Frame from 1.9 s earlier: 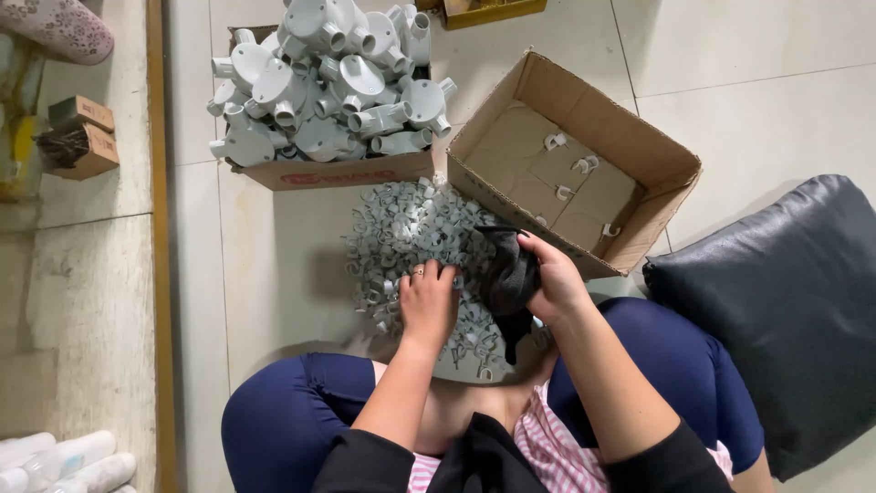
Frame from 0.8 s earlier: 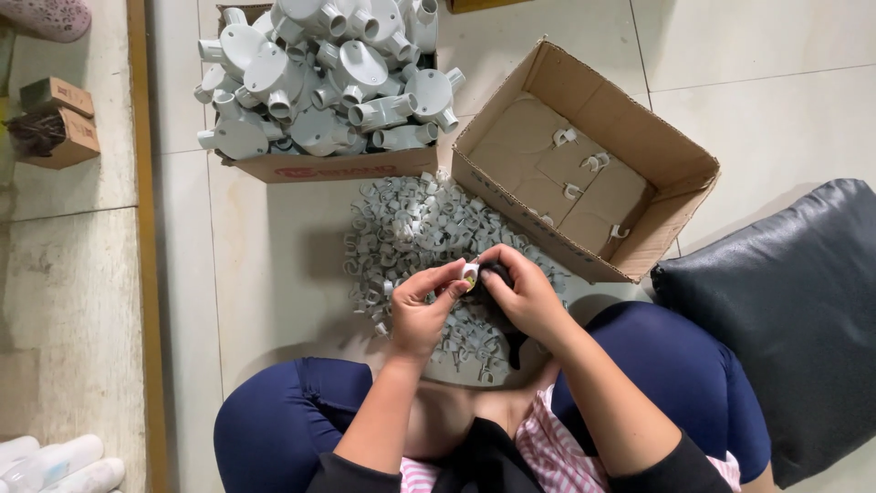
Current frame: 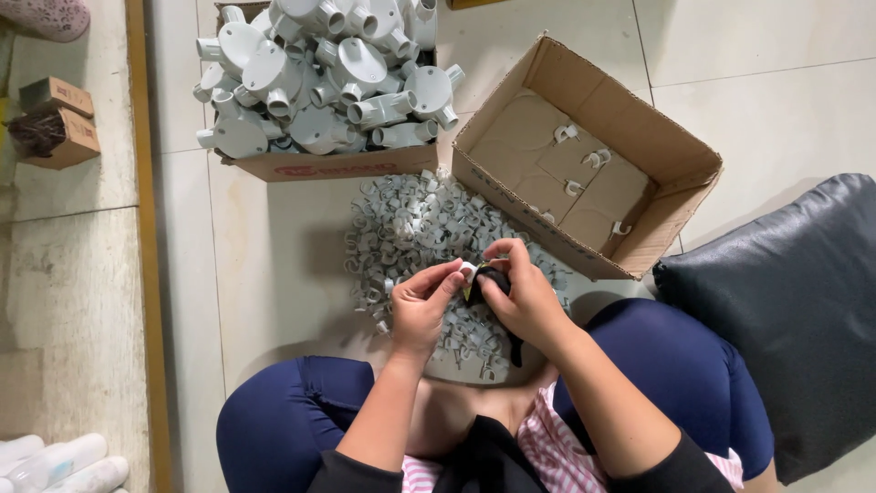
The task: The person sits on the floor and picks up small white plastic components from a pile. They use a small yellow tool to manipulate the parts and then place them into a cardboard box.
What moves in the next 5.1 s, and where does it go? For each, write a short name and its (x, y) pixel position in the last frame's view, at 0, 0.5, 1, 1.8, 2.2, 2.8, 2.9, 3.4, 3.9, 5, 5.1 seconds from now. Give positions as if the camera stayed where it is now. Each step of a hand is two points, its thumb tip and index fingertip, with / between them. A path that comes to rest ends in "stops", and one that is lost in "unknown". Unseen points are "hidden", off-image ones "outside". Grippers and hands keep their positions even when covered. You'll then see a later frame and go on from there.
small white plastic clip: (467, 271) (468, 277) (454, 277) (460, 287) (469, 274) (471, 272) (474, 271) (466, 277) (472, 287) (469, 289) (454, 276)
left hand: (464, 273)/(460, 259) (467, 275)/(463, 263) (452, 266)/(456, 268) (461, 268)/(467, 279) (466, 272)/(472, 264) (484, 288)/(467, 258) (479, 284)/(463, 268) (452, 270)/(460, 286) (457, 275)/(460, 297) (459, 277)/(460, 296) (438, 269)/(449, 289)
right hand: (485, 281)/(490, 259) (479, 271)/(468, 262) (479, 284)/(469, 253) (474, 300)/(464, 282) (480, 288)/(471, 279) (480, 276)/(482, 273) (484, 279)/(485, 274) (486, 282)/(471, 276) (495, 283)/(497, 274) (474, 296)/(477, 286) (484, 287)/(486, 281)

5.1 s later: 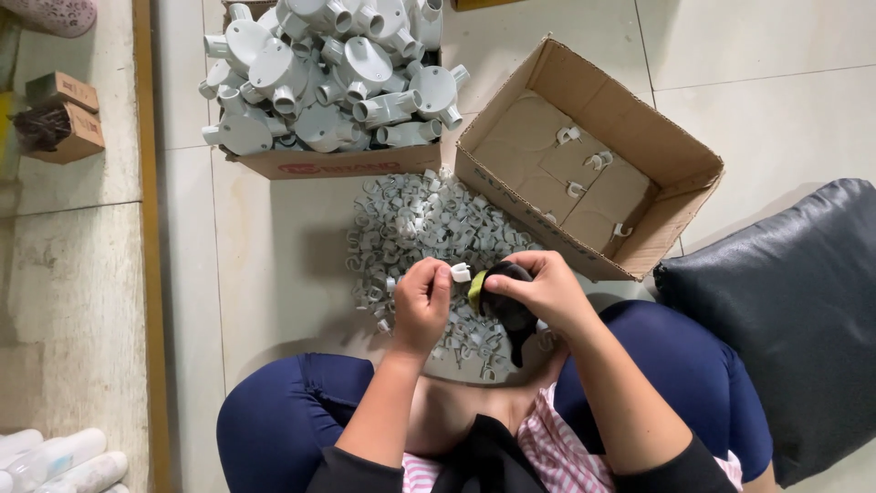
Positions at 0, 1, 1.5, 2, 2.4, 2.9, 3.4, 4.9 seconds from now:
black and yellow cloth: (506, 300) (507, 294) (513, 291) (522, 285) (536, 276) (530, 283) (501, 291) (501, 306)
small white plastic clip: (460, 273) (486, 287) (471, 277) (541, 229) (642, 205) stops
left hand: (443, 265)/(453, 286) (479, 284)/(481, 294) (462, 274)/(471, 293) (461, 265)/(476, 268) (475, 293)/(479, 276) (478, 285)/(474, 276) (467, 269)/(466, 255) (458, 272)/(455, 302)
right hand: (488, 284)/(490, 279) (495, 286)/(484, 275) (510, 253)/(503, 255) (529, 232)/(523, 227) (568, 223)/(556, 213) (550, 245)/(541, 229) (480, 286)/(484, 243) (489, 276)/(477, 271)

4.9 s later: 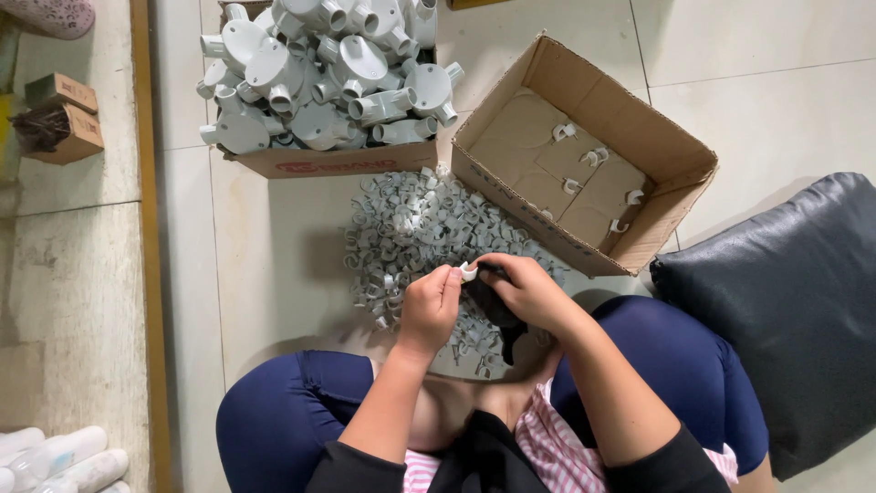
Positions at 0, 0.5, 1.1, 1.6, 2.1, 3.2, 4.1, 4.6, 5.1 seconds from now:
small white plastic clip: (468, 271) (466, 272) (470, 269) (472, 271) (480, 277) (483, 270) (473, 285) (479, 284) (488, 280)
left hand: (453, 268)/(450, 298) (450, 271)/(453, 290) (464, 279)/(461, 286) (466, 282)/(463, 287) (479, 288)/(470, 295) (471, 281)/(471, 276) (467, 282)/(463, 295) (479, 292)/(469, 297) (487, 294)/(479, 292)
right hand: (483, 272)/(472, 267) (499, 262)/(482, 270) (479, 276)/(485, 280) (482, 276)/(487, 276) (495, 266)/(501, 270) (497, 257)/(492, 253) (489, 281)/(477, 280) (486, 276)/(481, 282) (503, 255)/(507, 261)

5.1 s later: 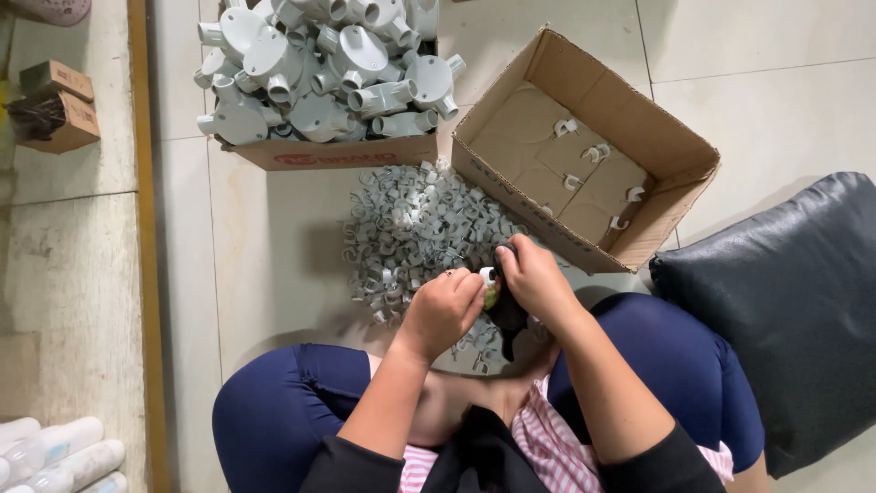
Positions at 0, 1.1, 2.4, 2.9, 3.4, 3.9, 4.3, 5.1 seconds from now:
black and yellow cloth: (505, 304) (497, 303) (519, 275) (502, 290) (515, 287) (488, 294) (489, 293) (496, 294)
small white plastic clip: (487, 275) (477, 269) (584, 168) stops
small white plastic clip: hidden hidden hidden (459, 263) (441, 256) (463, 267) (462, 263) (467, 260)
left hand: (486, 289)/(478, 287) (471, 277)/(471, 279) (443, 296)/(438, 279) (457, 268)/(460, 255) (437, 249)/(441, 243) (468, 264)/(471, 245) (463, 258)/(460, 248) (453, 257)/(465, 283)
right hand: (503, 250)/(506, 256) (481, 255)/(472, 270) (558, 220)/(539, 217) (493, 258)/(485, 244) (539, 234)/(531, 227) (482, 280)/(473, 262) (477, 275)/(471, 260) (491, 260)/(473, 257)

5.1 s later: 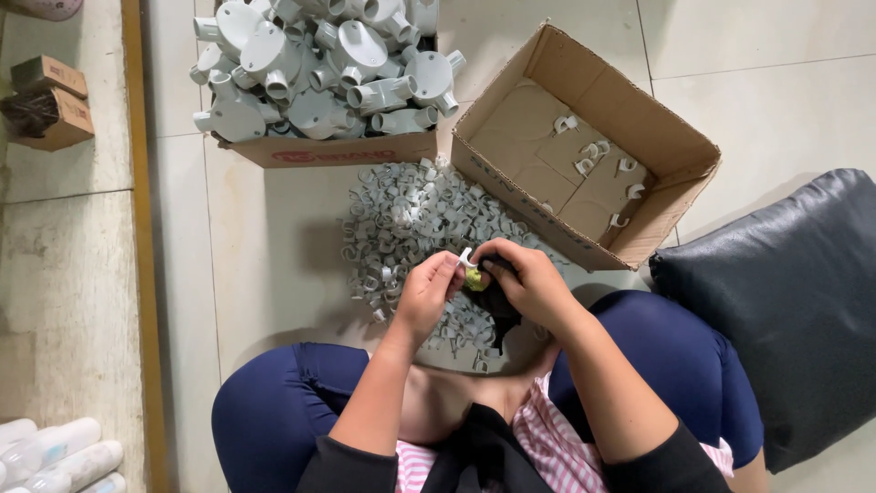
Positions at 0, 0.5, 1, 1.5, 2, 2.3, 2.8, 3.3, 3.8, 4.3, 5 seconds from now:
small white plastic clip: (467, 259) (467, 274) (479, 284) (479, 288) (478, 277) (472, 266) (478, 266) (472, 261) (471, 262) (467, 272) (469, 262)
left hand: (452, 255)/(464, 282) (456, 265)/(460, 286) (469, 275)/(473, 296) (468, 275)/(467, 297) (471, 272)/(480, 286) (460, 264)/(461, 270) (469, 271)/(469, 265) (466, 272)/(463, 269) (466, 274)/(460, 272) (465, 280)/(460, 282) (459, 272)/(468, 260)
right hand: (491, 258)/(472, 256) (487, 279)/(473, 259) (485, 273)/(484, 277) (474, 284)/(479, 282) (487, 262)/(479, 274) (494, 253)/(486, 248) (490, 250)/(480, 252) (482, 260)/(487, 254) (481, 270)/(493, 260) (476, 273)/(490, 268) (480, 267)/(481, 256)

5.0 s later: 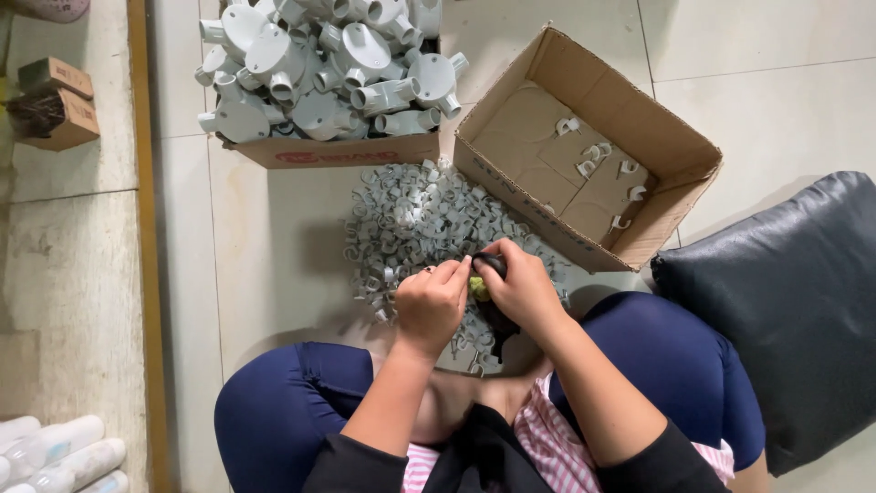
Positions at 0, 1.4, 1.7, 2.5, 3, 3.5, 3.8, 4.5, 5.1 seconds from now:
black and yellow cloth: (491, 294) (486, 291) (490, 295) (499, 295) (530, 271) (517, 283) (507, 291) (498, 293) (499, 298)
small white plastic clip: (472, 262) (468, 263) (473, 270) (480, 260) (567, 205) (607, 169) stops
left hand: (462, 272)/(471, 260) (465, 273)/(463, 273) (471, 279)/(469, 278) (469, 264)/(471, 262) (464, 290)/(467, 279) (461, 286)/(461, 287) (467, 262)/(467, 257) (454, 249)/(462, 268) (461, 257)/(459, 290)
right hand: (482, 267)/(483, 256) (481, 275)/(487, 262) (482, 272)/(489, 259) (472, 269)/(470, 253) (595, 203)/(615, 194) (530, 233)/(526, 231) (500, 253)/(494, 243) (485, 258)/(472, 256) (480, 272)/(470, 278)

